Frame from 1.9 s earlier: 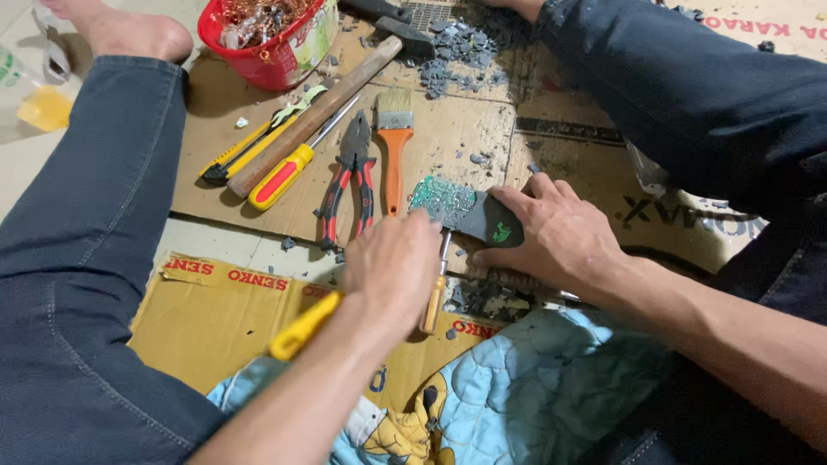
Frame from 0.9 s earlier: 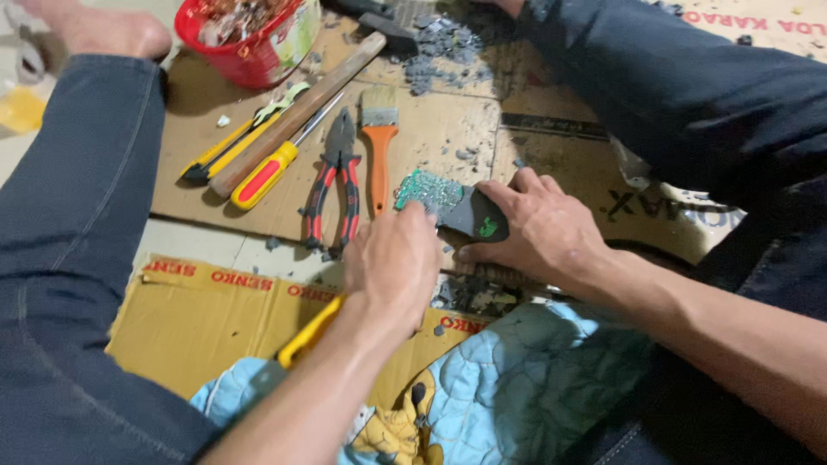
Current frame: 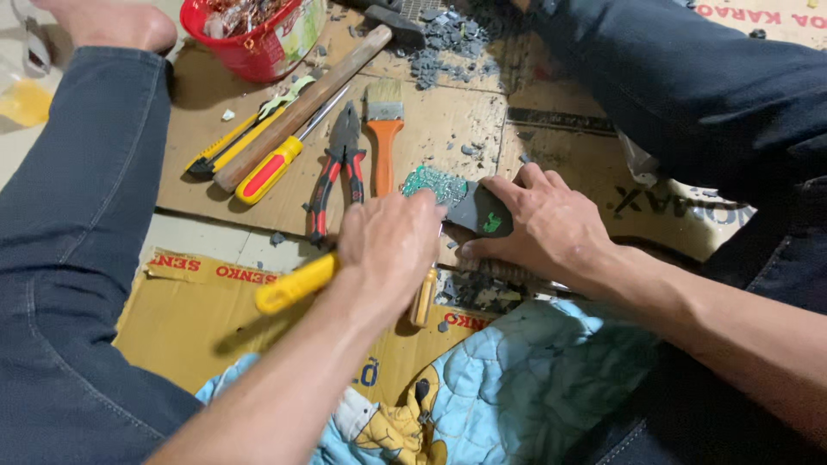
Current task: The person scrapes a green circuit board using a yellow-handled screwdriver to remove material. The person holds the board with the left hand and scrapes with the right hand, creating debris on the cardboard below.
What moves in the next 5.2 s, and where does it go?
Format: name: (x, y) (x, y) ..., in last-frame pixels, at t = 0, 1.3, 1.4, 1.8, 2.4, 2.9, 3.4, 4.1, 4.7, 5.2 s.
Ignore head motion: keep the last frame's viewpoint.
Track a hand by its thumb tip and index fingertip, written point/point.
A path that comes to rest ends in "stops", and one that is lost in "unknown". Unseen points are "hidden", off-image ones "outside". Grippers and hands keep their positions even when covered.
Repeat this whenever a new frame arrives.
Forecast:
green circuit board with gray coating: (460, 203) (460, 204) (456, 204) (457, 203) (453, 204) (447, 199) (425, 212) (498, 156) (474, 186) (458, 186)
yellow-handled scraping knife: (323, 270) (315, 252) (317, 254) (311, 272) (315, 297) (261, 366) (296, 206) (387, 53) (383, 241) (383, 241)
orange-handled paintbrush: (384, 133) (384, 133) (384, 133) (384, 133) (384, 133) (384, 133) (384, 133) (384, 133) (384, 133) (390, 100)
left hand: (441, 219)/(428, 233) (410, 231)/(413, 247) (415, 229)/(418, 245) (408, 240)/(410, 248) (421, 235)/(414, 250) (416, 270)/(404, 271) (315, 203)/(315, 205) (373, 96)/(371, 59) (401, 171)/(382, 161) (400, 115)/(382, 138)
right hand: (462, 255)/(487, 186) (462, 257)/(482, 188) (457, 257)/(480, 188) (461, 257)/(482, 186) (457, 260)/(480, 186) (469, 252)/(473, 181) (438, 290)/(430, 207) (516, 213)/(570, 173) (507, 228)/(530, 171) (477, 233)/(522, 179)

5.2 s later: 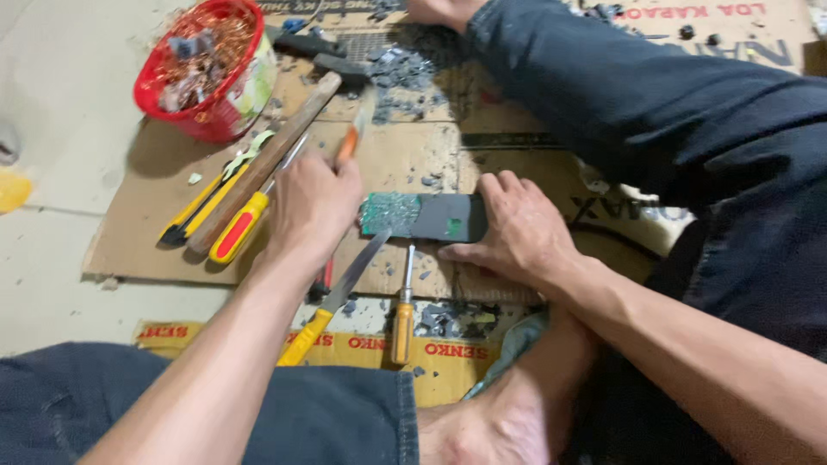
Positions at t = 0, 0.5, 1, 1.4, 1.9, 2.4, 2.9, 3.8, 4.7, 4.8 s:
green circuit board with gray coating: (424, 217) (439, 204) (438, 202) (435, 214) (437, 233) (453, 210) (443, 225) stops
yellow-handled scraping knife: (332, 302) (332, 302) (332, 302) (348, 289) (346, 302) (327, 294) (271, 334) (292, 255) (286, 259) (238, 295)
orange-handled paintbrush: (349, 143) (360, 212) (351, 197) (331, 188) stops
left hand: (352, 167)/(343, 186) (343, 256)/(343, 268) (346, 232)/(349, 245) (361, 311)/(348, 289) (349, 313)/(351, 294) (323, 295)/(337, 297) (383, 269)/(377, 274) (390, 240)/(385, 249) (413, 237)/(395, 268) (414, 246)/(398, 274)
right hand: (447, 260)/(484, 201) (450, 248)/(496, 194) (454, 247)/(497, 192) (470, 255)/(481, 187) (451, 249)/(454, 202) (474, 241)/(473, 183) (449, 243)/(462, 201) stops

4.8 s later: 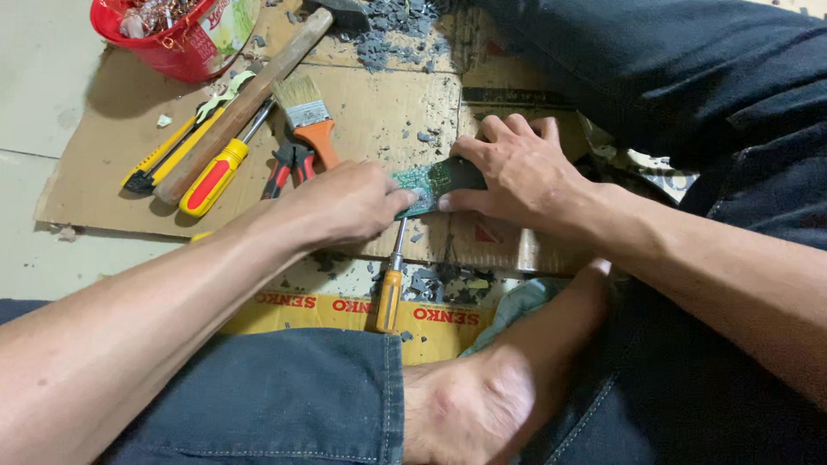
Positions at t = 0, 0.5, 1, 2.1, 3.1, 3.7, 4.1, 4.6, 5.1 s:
yellow-handled scraping knife: (204, 236) (240, 247) (272, 256) (227, 239) hidden (301, 268) (301, 261) (301, 252) (301, 244)
left hand: (406, 201)/(387, 232) (422, 207)/(398, 222) (407, 218)/(390, 232) (395, 204)/(381, 233) (406, 205)/(384, 224) (395, 219)/(395, 223) (407, 197)/(394, 204) (419, 202)/(406, 228) (392, 205)/(396, 213)

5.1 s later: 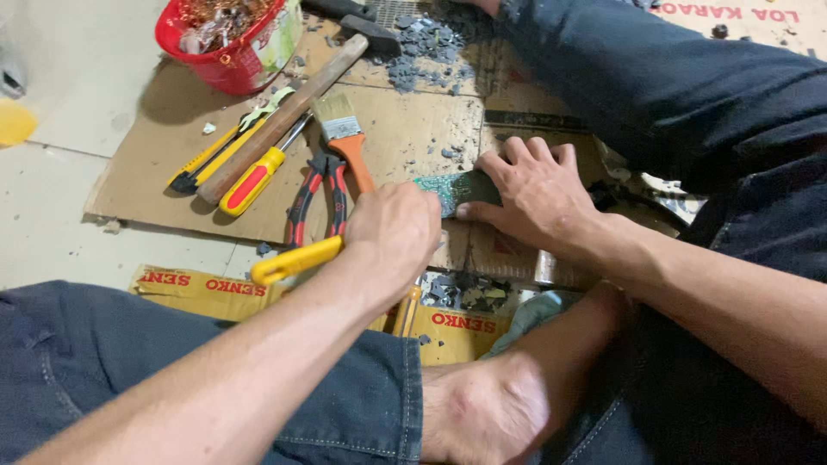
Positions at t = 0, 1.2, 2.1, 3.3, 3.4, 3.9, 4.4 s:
green circuit board with gray coating: (457, 191) (463, 196) (454, 196) (474, 186) stops
yellow-handled scraping knife: (331, 247) (309, 258) (323, 266) (358, 204) (351, 209) (353, 234) (332, 253)
left hand: (416, 216)/(418, 224) (431, 204)/(411, 214) (420, 237)/(417, 246) (432, 174)/(434, 181) (431, 176)/(433, 186) (429, 192)/(429, 201) (427, 194)/(424, 203)

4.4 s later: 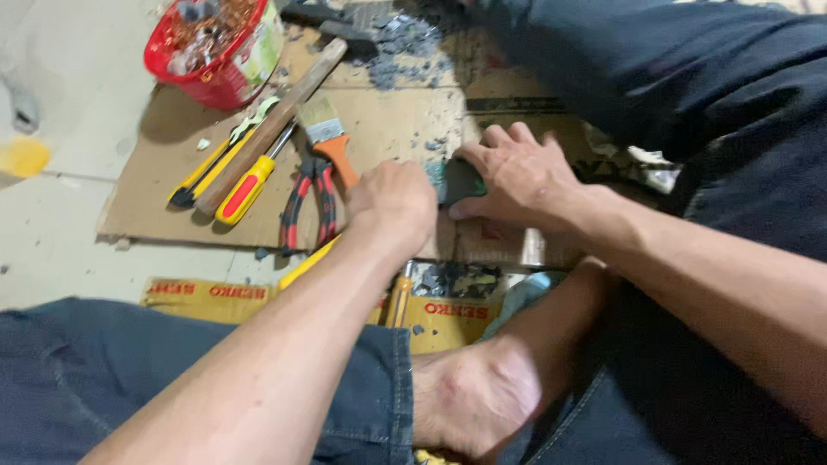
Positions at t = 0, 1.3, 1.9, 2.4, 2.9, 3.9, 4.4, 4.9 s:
yellow-handled scraping knife: (323, 253) (373, 250) (376, 241) hidden hidden hidden hidden (323, 224)
left hand: (409, 188)/(410, 197) (416, 218)/(414, 222) (426, 195)/(424, 190) (410, 193)/(415, 204) (411, 189)/(417, 200) (410, 185)/(415, 194) (420, 174)/(421, 183) (412, 184)/(417, 185)

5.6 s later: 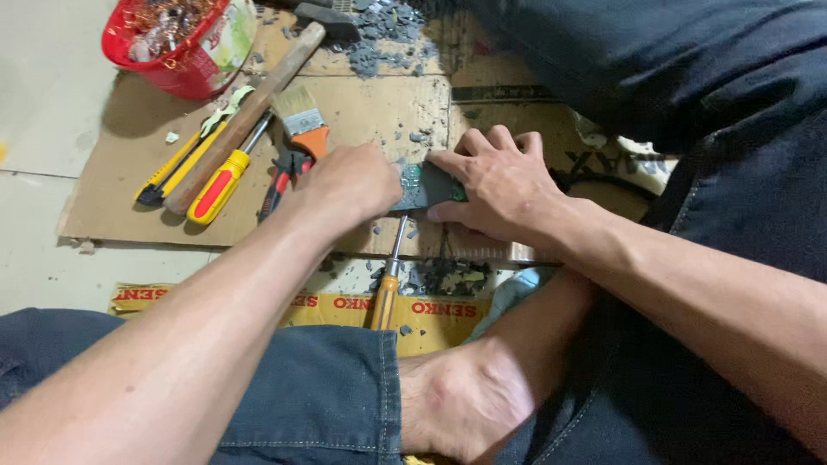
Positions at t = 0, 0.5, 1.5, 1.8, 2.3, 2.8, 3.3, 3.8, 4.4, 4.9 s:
yellow-handled scraping knife: hidden hidden (291, 257) hidden hidden hidden (289, 268) (248, 283) (280, 231) (310, 262)
left hand: (401, 191)/(378, 193) (401, 202)/(382, 209) (388, 196)/(393, 203) (397, 197)/(383, 213) (404, 217)/(392, 234) (392, 199)/(382, 219) (392, 204)/(392, 211) (375, 212)/(380, 225) (375, 210)/(379, 224) (397, 204)/(389, 238)
right hand: (431, 217)/(432, 162) (431, 219)/(433, 162) (424, 213)/(433, 161) (421, 213)/(434, 162) (423, 220)/(433, 169) (421, 216)/(432, 163) stops

